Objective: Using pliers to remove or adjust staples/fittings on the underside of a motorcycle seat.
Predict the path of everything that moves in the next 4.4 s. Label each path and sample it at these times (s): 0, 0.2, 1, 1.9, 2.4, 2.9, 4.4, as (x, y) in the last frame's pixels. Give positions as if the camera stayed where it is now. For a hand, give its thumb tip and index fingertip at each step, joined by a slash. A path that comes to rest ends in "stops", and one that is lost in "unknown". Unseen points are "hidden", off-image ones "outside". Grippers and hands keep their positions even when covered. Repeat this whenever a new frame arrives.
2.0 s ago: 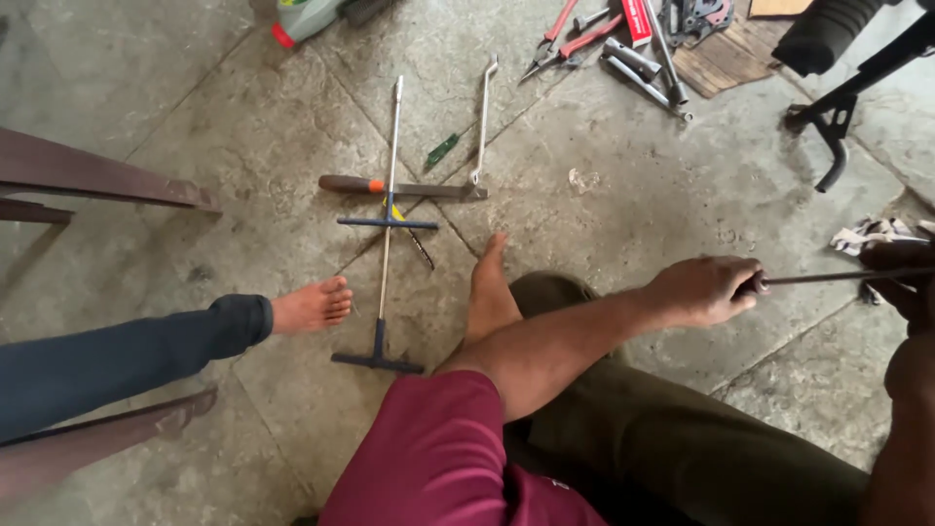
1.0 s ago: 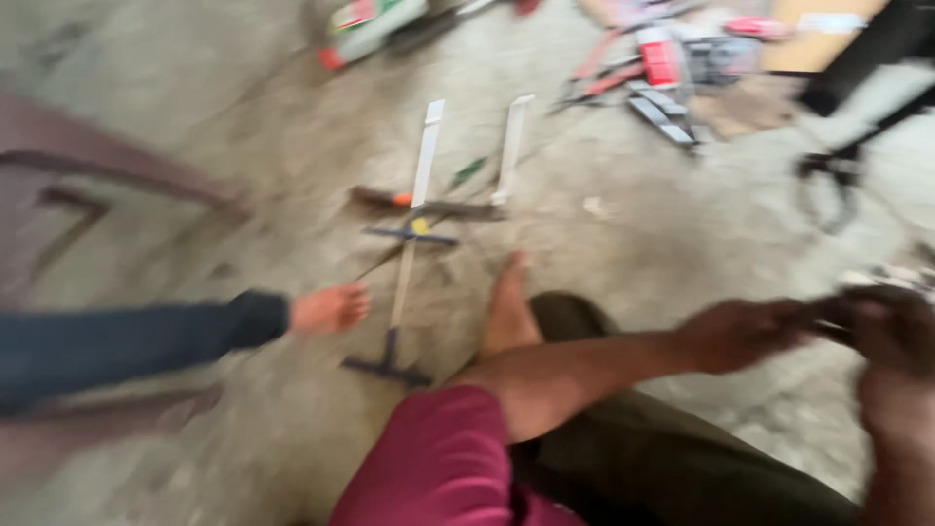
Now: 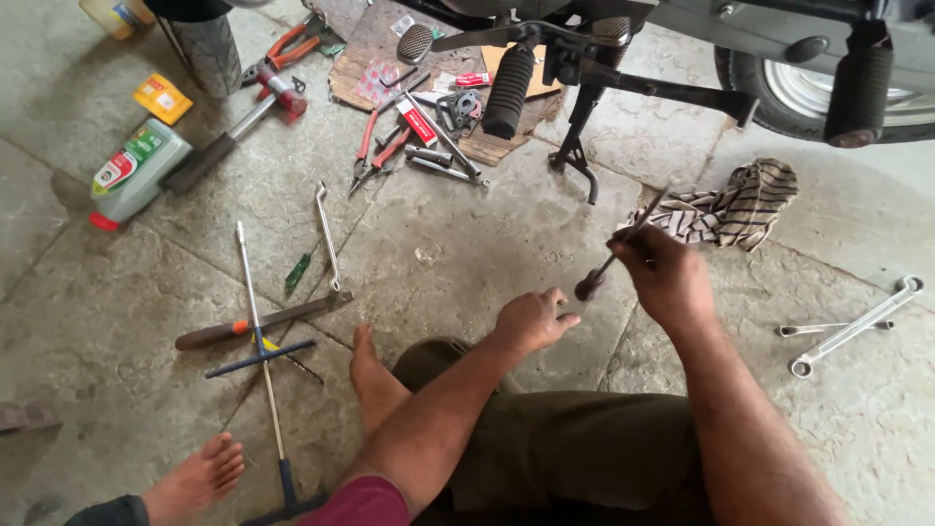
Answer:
long dark-handled screwdriver: (617, 254) (610, 260) (614, 248) (596, 260) (583, 267) (588, 264) (633, 256)
left hand: (579, 319)/(559, 299) (580, 318)/(559, 297) (577, 306)/(557, 284) (578, 308)/(559, 285) (580, 303)/(559, 278) (584, 302)/(564, 275) (542, 248)/(490, 202)
right hand: (619, 247)/(624, 239) (617, 244)/(619, 237) (641, 229)/(657, 224) (627, 225)/(628, 214) (614, 236)/(612, 229) (603, 253)/(598, 246) (678, 211)/(668, 209)

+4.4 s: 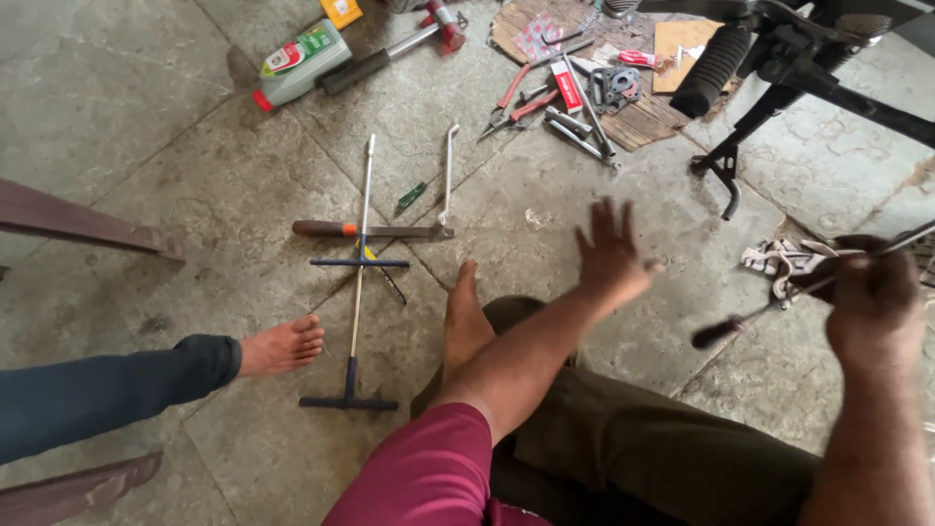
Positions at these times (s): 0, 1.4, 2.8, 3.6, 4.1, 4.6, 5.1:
long dark-handled screwdriver: (789, 297) outside stops
red-handled needle-nose pliers: (511, 111) (527, 156) hidden hidden hidden hidden outside
left hand: (660, 259)/(621, 197) (506, 176)/(500, 179) outside outside outside outside (317, 307)/(337, 309)
right hand: (853, 263)/(839, 257) outside unknown

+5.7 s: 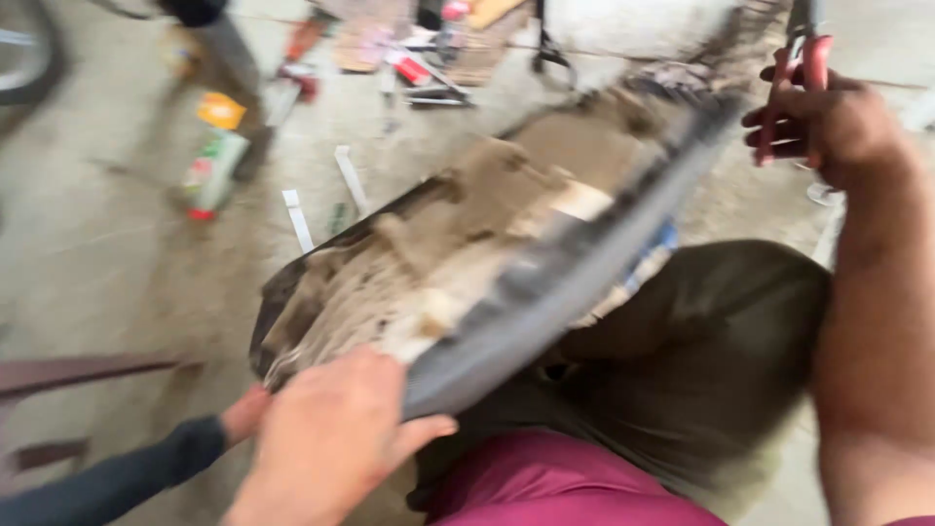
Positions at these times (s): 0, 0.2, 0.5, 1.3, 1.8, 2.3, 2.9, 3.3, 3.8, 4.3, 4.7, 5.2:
red-handled needle-nose pliers: (798, 73) (844, 77) (847, 142) (878, 369) (842, 323) (809, 316) (858, 348) (831, 296) (779, 306) (871, 271) (861, 225) (866, 205)
motorcycle seat: (489, 256) (522, 231) (527, 218) (525, 221) (518, 240) (518, 228) stops
left hand: (439, 438)/(382, 386) (499, 376)/(466, 330) (548, 368)/(505, 335) (618, 334)/(605, 260) (613, 329)/(608, 299) (611, 321)/(597, 297) (610, 319)/(601, 297) (612, 314)/(597, 300) (610, 313)/(599, 296) (609, 312)/(591, 298) stops
right hand: (774, 94)/(765, 97) (802, 103)/(810, 101) (866, 120)/(854, 127) (890, 413)/(908, 350) (897, 371)/(870, 299) (831, 358)/(831, 307) (859, 387)/(852, 332) (855, 340)/(849, 277) (778, 338)/(788, 282) (904, 321)/(903, 261) outside/(890, 208) (913, 219)/(848, 191)

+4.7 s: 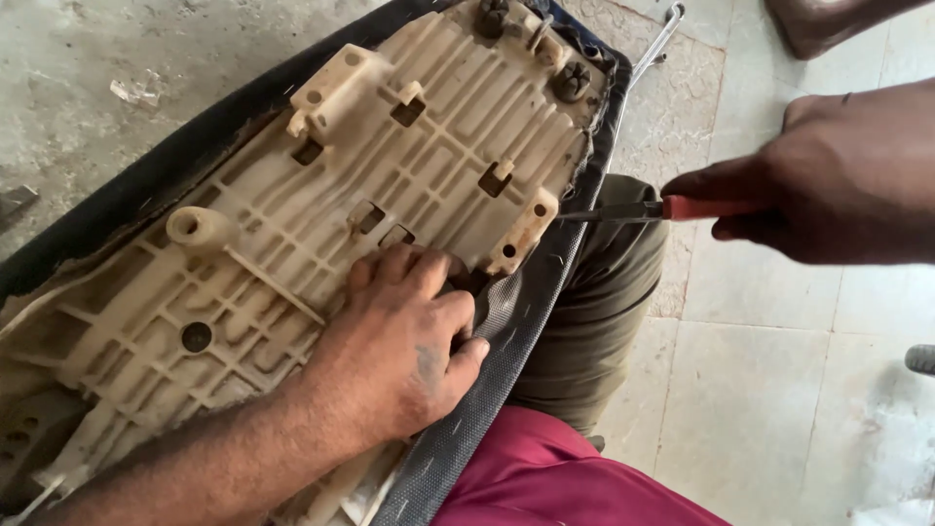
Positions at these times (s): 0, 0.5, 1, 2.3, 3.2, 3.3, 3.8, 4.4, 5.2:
red-handled needle-nose pliers: (665, 210) (678, 196) (648, 188) (642, 284) (615, 301) (614, 297) (614, 312) (599, 304) (611, 295)
right hand: (727, 233)/(681, 194) (715, 209)/(661, 182) (688, 261)/(676, 171) (675, 319)/(642, 255) (620, 321)/(599, 263) (628, 323)/(605, 259) (651, 346)/(628, 275) (597, 327)/(586, 272) (617, 317)/(612, 273)

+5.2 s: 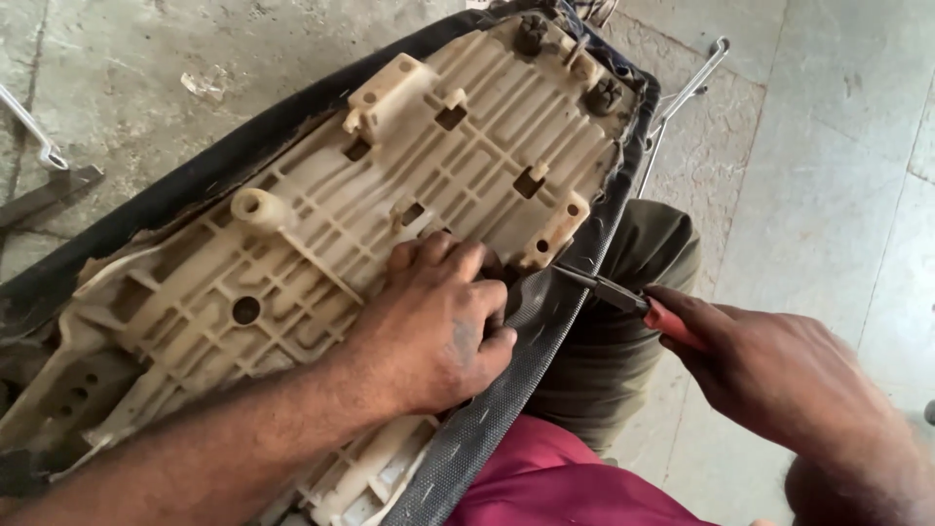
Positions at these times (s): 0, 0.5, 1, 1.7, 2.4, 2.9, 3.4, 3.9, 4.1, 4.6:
red-handled needle-nose pliers: (646, 308) (613, 317) (633, 312) (633, 308) (603, 305) (623, 297) (604, 292) (622, 304) (616, 295) (588, 301)
motorcycle seat: (362, 263) (354, 267) (354, 260) (359, 258) (360, 266) (364, 267) (375, 259) (381, 254) (378, 255) (392, 256)
left hand: (507, 342)/(487, 319) (502, 339)/(481, 317) (500, 336)/(479, 315) (506, 335)/(485, 315) (504, 331)/(480, 317) (506, 331)/(483, 307) (511, 326)/(489, 303) (508, 322)/(484, 302) (506, 323)/(482, 300) (515, 321)/(492, 297)
right hand: (651, 331)/(648, 287) (605, 344)/(610, 333) (635, 346)/(644, 318) (636, 340)/(649, 319) (595, 338)/(592, 312) (631, 334)/(644, 315) (601, 332)/(597, 305) (624, 346)/(627, 316) (620, 341)/(630, 326) (573, 345)/(559, 321)

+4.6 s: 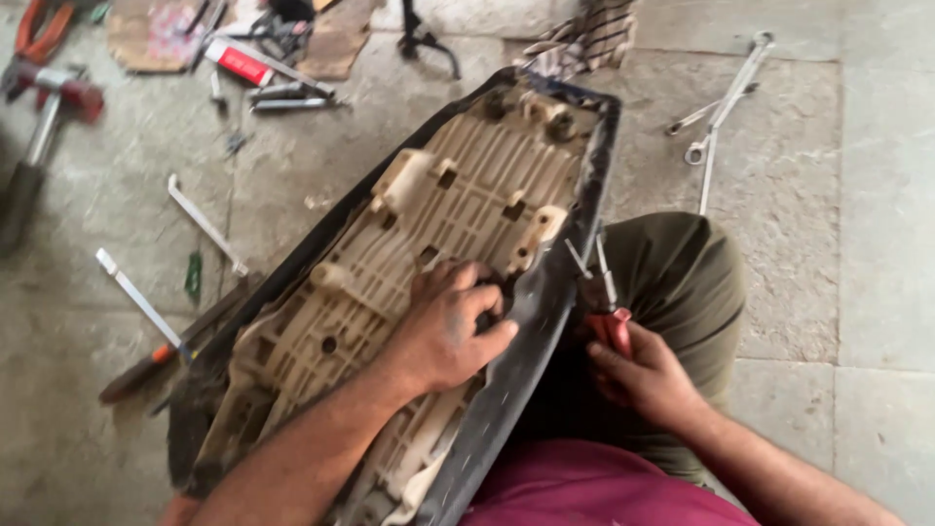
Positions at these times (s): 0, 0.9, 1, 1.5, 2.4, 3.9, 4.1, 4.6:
red-handled needle-nose pliers: (605, 307) (611, 308) (607, 308) (602, 306) (590, 298) (572, 259) (582, 246) (617, 283)
motorcycle seat: (405, 298) (392, 304) (392, 301) (389, 301) (381, 308) (393, 345) (396, 344) (442, 289)
left hand: (512, 332)/(494, 316) (501, 335)/(484, 322) (500, 335)/(481, 325) (498, 335)/(478, 327) (497, 349)/(463, 274) (521, 320)/(467, 223) (526, 362)/(488, 259) (533, 415)/(509, 278)
right hand: (596, 350)/(584, 330) (633, 350)/(625, 294) (630, 350)/(620, 292) (619, 335)/(597, 275) (650, 321)/(591, 265) (596, 256)/(588, 239) (597, 259)/(587, 238) (654, 276)/(659, 269)

